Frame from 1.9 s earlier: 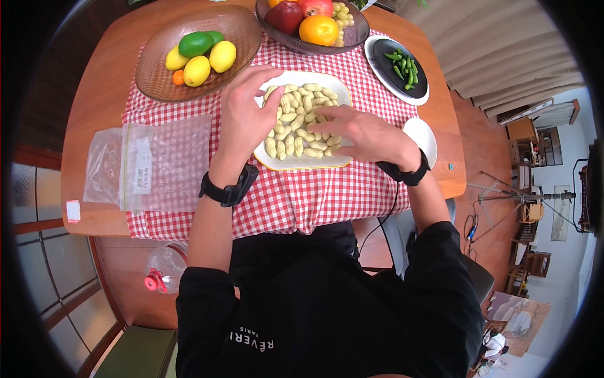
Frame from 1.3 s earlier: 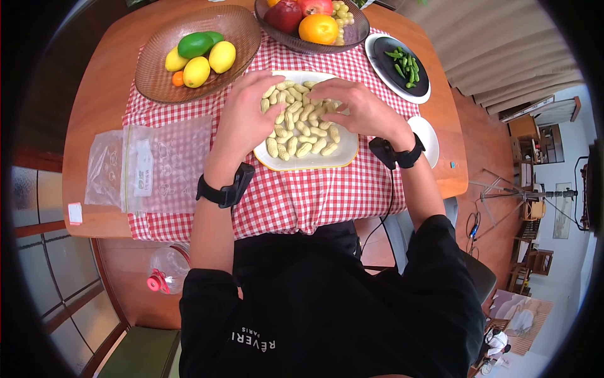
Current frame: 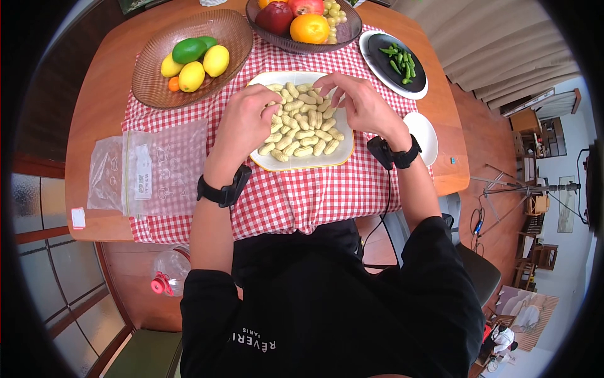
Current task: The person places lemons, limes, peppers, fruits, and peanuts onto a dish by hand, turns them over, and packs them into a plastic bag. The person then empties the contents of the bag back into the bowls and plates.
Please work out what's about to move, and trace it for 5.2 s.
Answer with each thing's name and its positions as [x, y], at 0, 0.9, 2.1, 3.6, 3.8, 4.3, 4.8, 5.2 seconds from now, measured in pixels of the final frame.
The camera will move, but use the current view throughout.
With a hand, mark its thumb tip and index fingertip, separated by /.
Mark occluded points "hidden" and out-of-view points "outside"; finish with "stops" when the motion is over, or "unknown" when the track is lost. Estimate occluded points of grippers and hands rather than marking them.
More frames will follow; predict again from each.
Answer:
handful of peanuts: hidden hidden hidden hidden hidden [287, 104] [311, 104] [311, 102]
left hand: [274, 108]/[278, 99] [275, 106]/[276, 96] [274, 105]/[276, 96] [274, 104]/[275, 95] [274, 104]/[274, 95] [274, 103]/[274, 93] [270, 92]/[269, 84] [213, 187]/[196, 175]
right hand: [347, 100]/[318, 89] [334, 135]/[321, 114] [326, 135]/[309, 128] [314, 119]/[297, 105] [312, 121]/[291, 106] [303, 124]/[281, 113] [312, 110]/[301, 103] [315, 112]/[304, 103]

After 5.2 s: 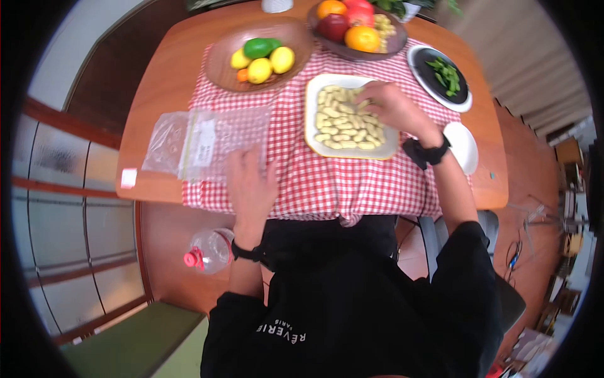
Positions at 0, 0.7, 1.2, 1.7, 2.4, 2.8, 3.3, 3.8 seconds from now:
clear zip-top plastic bag: [225, 143] [220, 148] [221, 148] [226, 147] [246, 134] stops
handful of peanuts: [363, 104] [361, 93] [233, 132] [222, 129] [236, 141] stops
left hand: [270, 162]/[257, 148] [231, 170]/[231, 159] [247, 172]/[237, 145] [248, 166]/[239, 144] [336, 80]/[336, 63] [245, 103]/[170, 83] [184, 144]/[104, 182] [264, 146]/[233, 126]
right hand: [365, 110]/[357, 101] [359, 106]/[347, 99] [223, 136]/[218, 141] [254, 148]/[243, 145] [370, 139]/[357, 114] [366, 129]/[355, 119] [368, 125]/[359, 115] [370, 121]/[366, 112]

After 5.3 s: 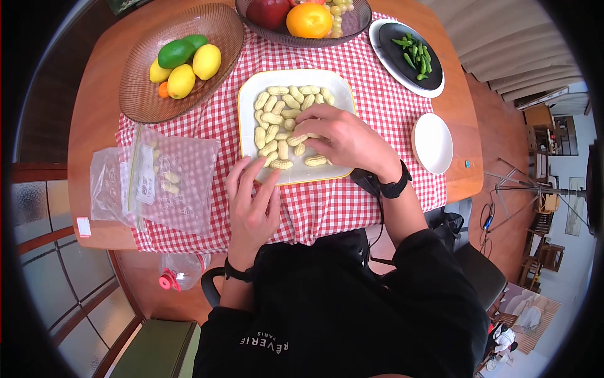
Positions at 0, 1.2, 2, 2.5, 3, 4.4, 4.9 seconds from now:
clear zip-top plastic bag: [173, 181] [173, 181] [169, 181] [161, 186] [158, 186] [173, 182] [173, 182]
handful of peanuts: [300, 139] [317, 113] [332, 93] [309, 114] [173, 183] hidden hidden
left hand: [273, 188]/[275, 172] [266, 192]/[276, 174] [200, 206]/[190, 202] [180, 202]/[177, 201] [173, 209]/[169, 205] [279, 159]/[287, 114] [286, 144]/[295, 120]
right hand: [309, 145]/[299, 135] [324, 117]/[318, 102] [330, 104]/[324, 90] [305, 125]/[297, 110] [179, 189]/[179, 185] [326, 149]/[308, 107] [319, 140]/[305, 121]

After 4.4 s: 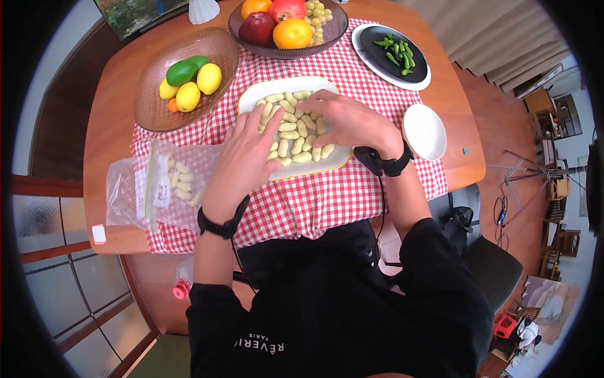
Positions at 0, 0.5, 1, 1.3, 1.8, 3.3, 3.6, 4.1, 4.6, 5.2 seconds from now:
handful of peanuts: hidden [294, 127] [297, 121] [296, 115] [294, 108] [305, 121] [316, 113] [336, 101] [261, 169] [175, 174]
left hand: [276, 155]/[279, 114] [282, 143]/[289, 121] [271, 132]/[284, 119] [266, 127]/[282, 113] [265, 120]/[285, 103] [309, 135]/[313, 114] [281, 120]/[285, 102] [231, 147]/[224, 133] [201, 201]/[195, 202] [181, 198]/[179, 200]
right hand: [318, 144]/[299, 108] [312, 137]/[297, 121] [308, 125]/[295, 110] [302, 121]/[290, 105] [300, 106]/[286, 98] [309, 102]/[285, 102] [323, 93]/[300, 93] [333, 74]/[319, 86] [234, 143]/[239, 169] [173, 165]/[166, 169]

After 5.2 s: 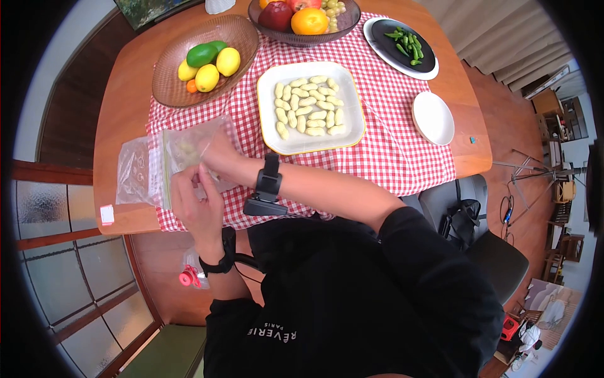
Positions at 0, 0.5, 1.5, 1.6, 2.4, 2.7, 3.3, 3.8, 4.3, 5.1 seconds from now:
handful of peanuts: [192, 149] [206, 165] hidden hidden hidden hidden hidden hidden hidden hidden
handful of peanuts: hidden hidden hidden hidden hidden hidden [309, 107] [310, 104] [306, 89] [320, 92]
left hand: [199, 166]/[197, 169] [195, 165]/[193, 169] [295, 126]/[299, 89] [297, 126]/[301, 97] [296, 124]/[303, 95] [292, 118]/[299, 102] [300, 122]/[301, 92] [302, 115]/[299, 100] [306, 97]/[299, 86] [318, 100]/[318, 86]
right hand: [190, 140]/[183, 144] [209, 168]/[206, 166] [326, 118]/[307, 92] [324, 117]/[310, 97] [325, 122]/[307, 102] [326, 110]/[313, 94] [325, 120]/[307, 95] [319, 117]/[307, 98] [313, 93]/[302, 77] [325, 76]/[300, 79]

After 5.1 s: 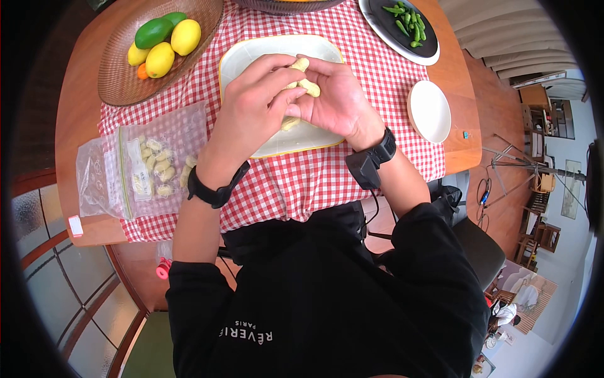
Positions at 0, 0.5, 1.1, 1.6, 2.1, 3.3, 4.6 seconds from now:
clear zip-top plastic bag: [160, 163] [160, 163] [160, 163] [158, 164] [142, 165] [154, 168] [150, 174]
handful of peanuts: [301, 79] [301, 76] [314, 67] [261, 107] [155, 147] hidden hidden
left hand: [298, 92]/[299, 74] [295, 85]/[296, 65] [206, 114]/[192, 104] [184, 162]/[179, 162] [149, 174]/[147, 173] [185, 174]/[186, 160] [294, 79]/[289, 61]
right hand: [308, 57]/[275, 61] [313, 51]/[282, 55] [315, 44]/[297, 45] [249, 84]/[233, 84] [149, 157]/[138, 152] [333, 62]/[327, 47] [299, 68]/[276, 62]

